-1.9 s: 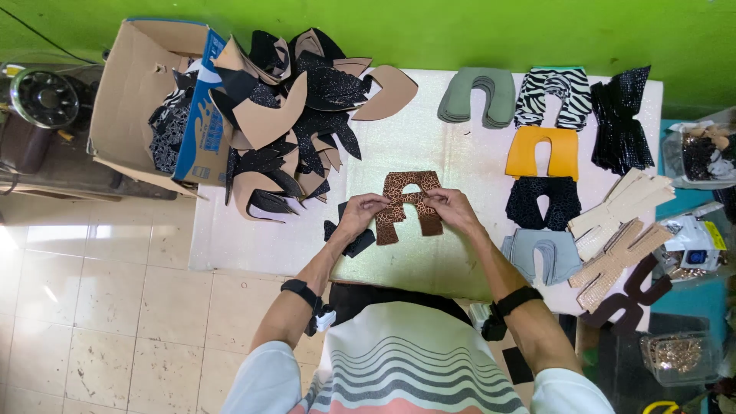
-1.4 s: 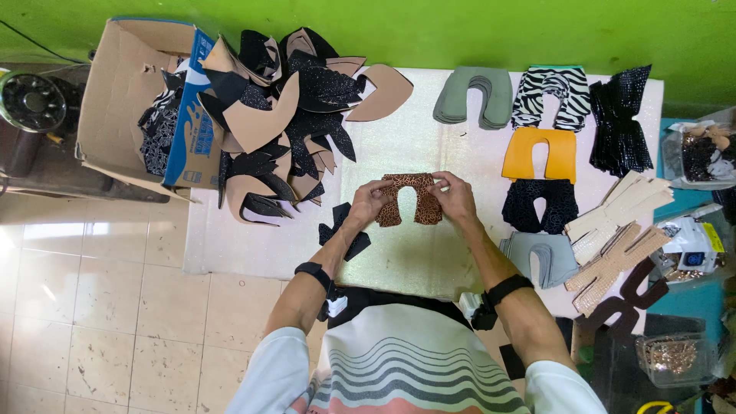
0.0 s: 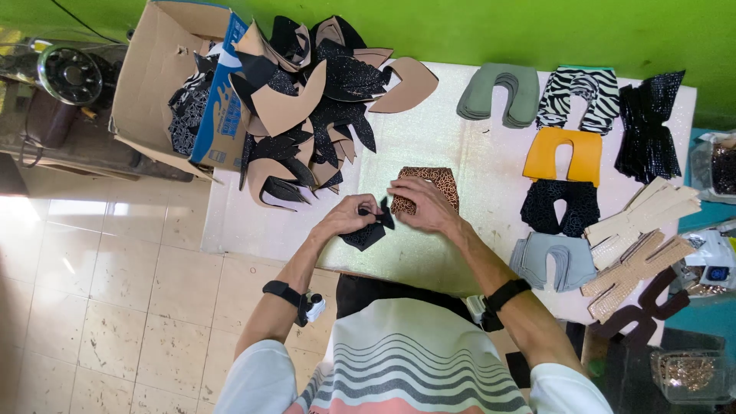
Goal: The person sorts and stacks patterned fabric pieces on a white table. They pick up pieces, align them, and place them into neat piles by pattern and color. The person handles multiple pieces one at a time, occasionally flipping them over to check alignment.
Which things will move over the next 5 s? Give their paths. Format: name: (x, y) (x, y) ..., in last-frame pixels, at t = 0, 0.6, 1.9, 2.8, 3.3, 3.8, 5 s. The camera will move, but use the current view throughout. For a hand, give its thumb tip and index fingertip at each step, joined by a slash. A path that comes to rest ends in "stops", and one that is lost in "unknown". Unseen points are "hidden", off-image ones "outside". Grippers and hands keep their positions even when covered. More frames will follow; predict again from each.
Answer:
black patterned U-shaped piece: (383, 214) (413, 193) (426, 178) (431, 179) (431, 179) hidden hidden
black patterned U-shaped piece: (363, 237) (363, 237) (363, 237) (395, 200) (415, 219) (426, 178) (423, 185)
left hand: (372, 217)/(370, 213) (394, 196)/(397, 182) (389, 201)/(384, 194) (375, 215)/(390, 205) (401, 225)/(420, 216) (407, 200)/(412, 182) (411, 197)/(418, 171)
right hand: (398, 218)/(391, 193) (435, 199)/(433, 198) (444, 212)/(448, 176) (406, 189)/(401, 182) (427, 206)/(423, 206) (450, 186)/(449, 182) (434, 190)/(436, 181)

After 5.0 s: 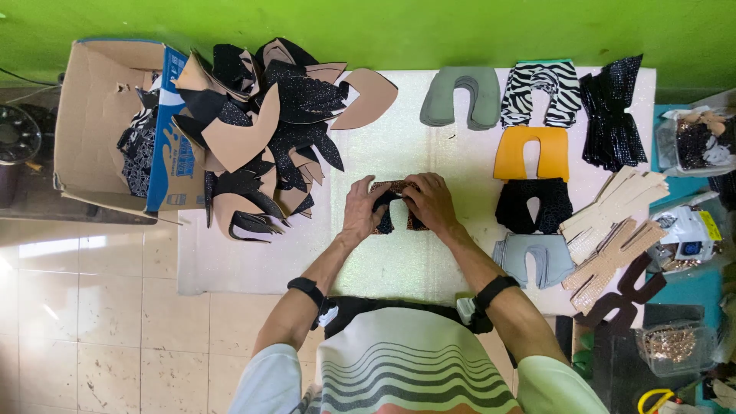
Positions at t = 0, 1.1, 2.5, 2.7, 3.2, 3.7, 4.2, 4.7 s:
leopard-print U-shaped piece: (392, 202) (392, 202) (392, 202) (392, 202) (392, 202) (425, 184) (404, 186) (407, 187)
stack of leopard-print pieces: (397, 187) (397, 187) (397, 187) (397, 187) (397, 187) (419, 182) (402, 185) (407, 187)
black patterned U-shaped piece: (393, 199) (392, 202) (483, 223) (501, 216) (540, 186) (544, 191) stops
left hand: (384, 210)/(387, 183) (384, 214)/(383, 198) (456, 236)/(465, 218) (477, 229)/(487, 208) (516, 211)/(517, 186) (422, 191)/(413, 181) (391, 189)/(372, 185) (395, 190)/(392, 168)
right hand: (407, 200)/(407, 192) (414, 202)/(417, 191) (501, 251)/(509, 234) (526, 241)/(535, 220) (579, 208)/(592, 185) (519, 196)/(517, 182) (422, 189)/(442, 183) (411, 193)/(432, 190)

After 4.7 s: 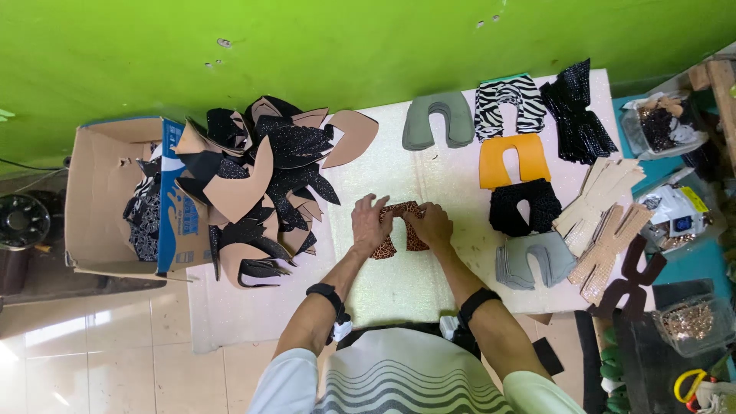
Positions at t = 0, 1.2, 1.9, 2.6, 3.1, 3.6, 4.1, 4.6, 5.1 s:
leopard-print U-shaped piece: (399, 210) (420, 194) (440, 161) (417, 171) stops
stack of leopard-print pieces: (399, 210) (420, 193) (439, 160) (417, 171) stops
tan and black pointed pieces: (239, 192) (239, 192) (239, 192) (239, 192) (239, 192) (219, 192) (323, 272) (332, 273) (338, 274)
left hand: (388, 216)/(382, 195) (409, 201)/(407, 192) (419, 171)/(402, 159) (326, 292)/(326, 276) (260, 311)/(260, 300) (218, 216)/(217, 212) (277, 306)/(294, 290) (272, 311)/(285, 296) (309, 285)/(312, 271)
right hand: (403, 216)/(423, 210) (429, 191)/(438, 184) (454, 165)/(465, 144) (429, 284)/(434, 270) (408, 311)/(410, 294) (386, 312)/(392, 292) (371, 322)/(380, 303) (372, 308)/(379, 297) (338, 309)/(351, 290)

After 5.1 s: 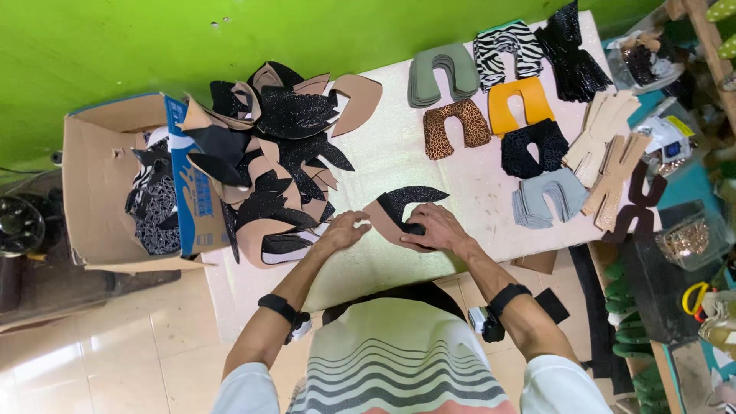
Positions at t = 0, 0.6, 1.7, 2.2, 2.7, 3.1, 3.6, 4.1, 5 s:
tan and black pointed pieces: (393, 215) (418, 210) (393, 219) (401, 221) (384, 211) (378, 211) (375, 210) (374, 210) (390, 213)
left hand: (369, 228)/(366, 217) (415, 235)/(411, 212) (390, 236)/(380, 211) (393, 227)/(398, 209) (414, 212)/(421, 204) (421, 204)/(421, 203) (419, 200)/(422, 200) (426, 199)/(426, 198) (409, 195)/(401, 197)
right hand: (404, 243)/(411, 225) (428, 199)/(421, 207) (415, 211)/(408, 194) (424, 215)/(417, 208) (436, 210)/(434, 205) (439, 205)/(445, 201) (438, 203)/(443, 204) (435, 206)/(443, 202) (439, 201)/(438, 200)

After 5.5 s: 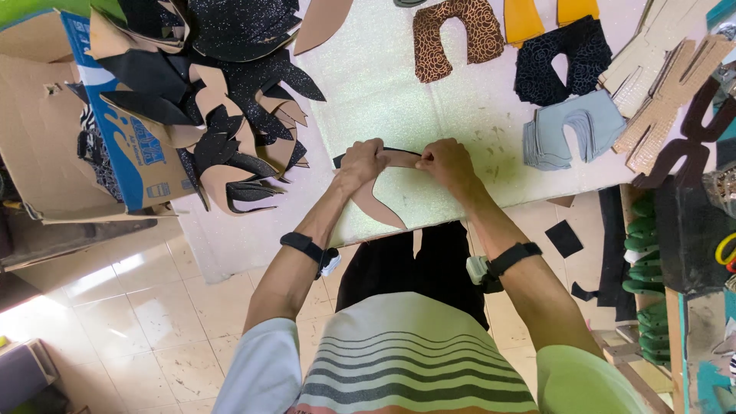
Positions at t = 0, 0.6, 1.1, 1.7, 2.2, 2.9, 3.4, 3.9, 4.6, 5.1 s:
tan and black pointed pieces: (370, 178) (374, 173) (371, 162) (370, 150) (368, 148) (359, 159) (359, 160) (376, 158) stops
left hand: (387, 161)/(380, 153) (387, 158)/(379, 153) (390, 162)/(386, 143) (360, 145)/(362, 138) (370, 161)/(363, 140) (326, 139)/(359, 154) (330, 140)/(357, 156) (378, 165)/(375, 160) (377, 159)/(372, 154) (378, 154)/(375, 152)
right hand: (417, 167)/(426, 162) (409, 164)/(419, 161) (412, 166)/(421, 165) (406, 164)/(416, 163) (406, 163)/(414, 163) (357, 160)/(361, 155) (354, 166)/(360, 162) (382, 233)/(370, 217) (409, 161)/(414, 163) (397, 162)/(403, 158)

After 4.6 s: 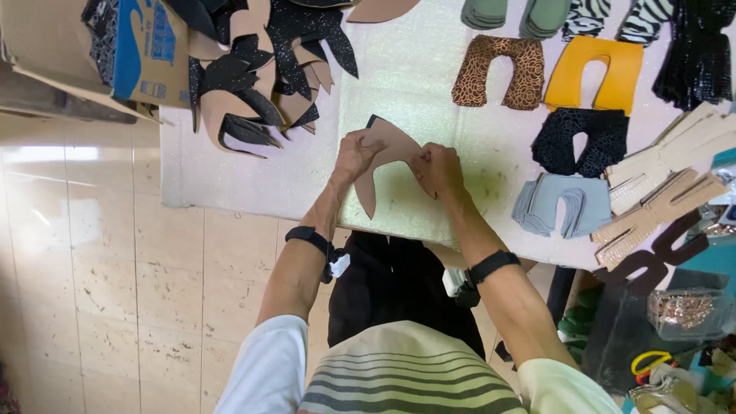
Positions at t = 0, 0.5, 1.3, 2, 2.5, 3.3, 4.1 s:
tan and black pointed pieces: (390, 144) (388, 141) (414, 142) (410, 141) (427, 151) stops
left hand: (386, 143)/(382, 137) (388, 138)/(386, 136) (402, 147)/(396, 143) (398, 143)/(393, 140) (417, 155)/(419, 144) (406, 141)/(402, 137) (406, 145)/(400, 145)

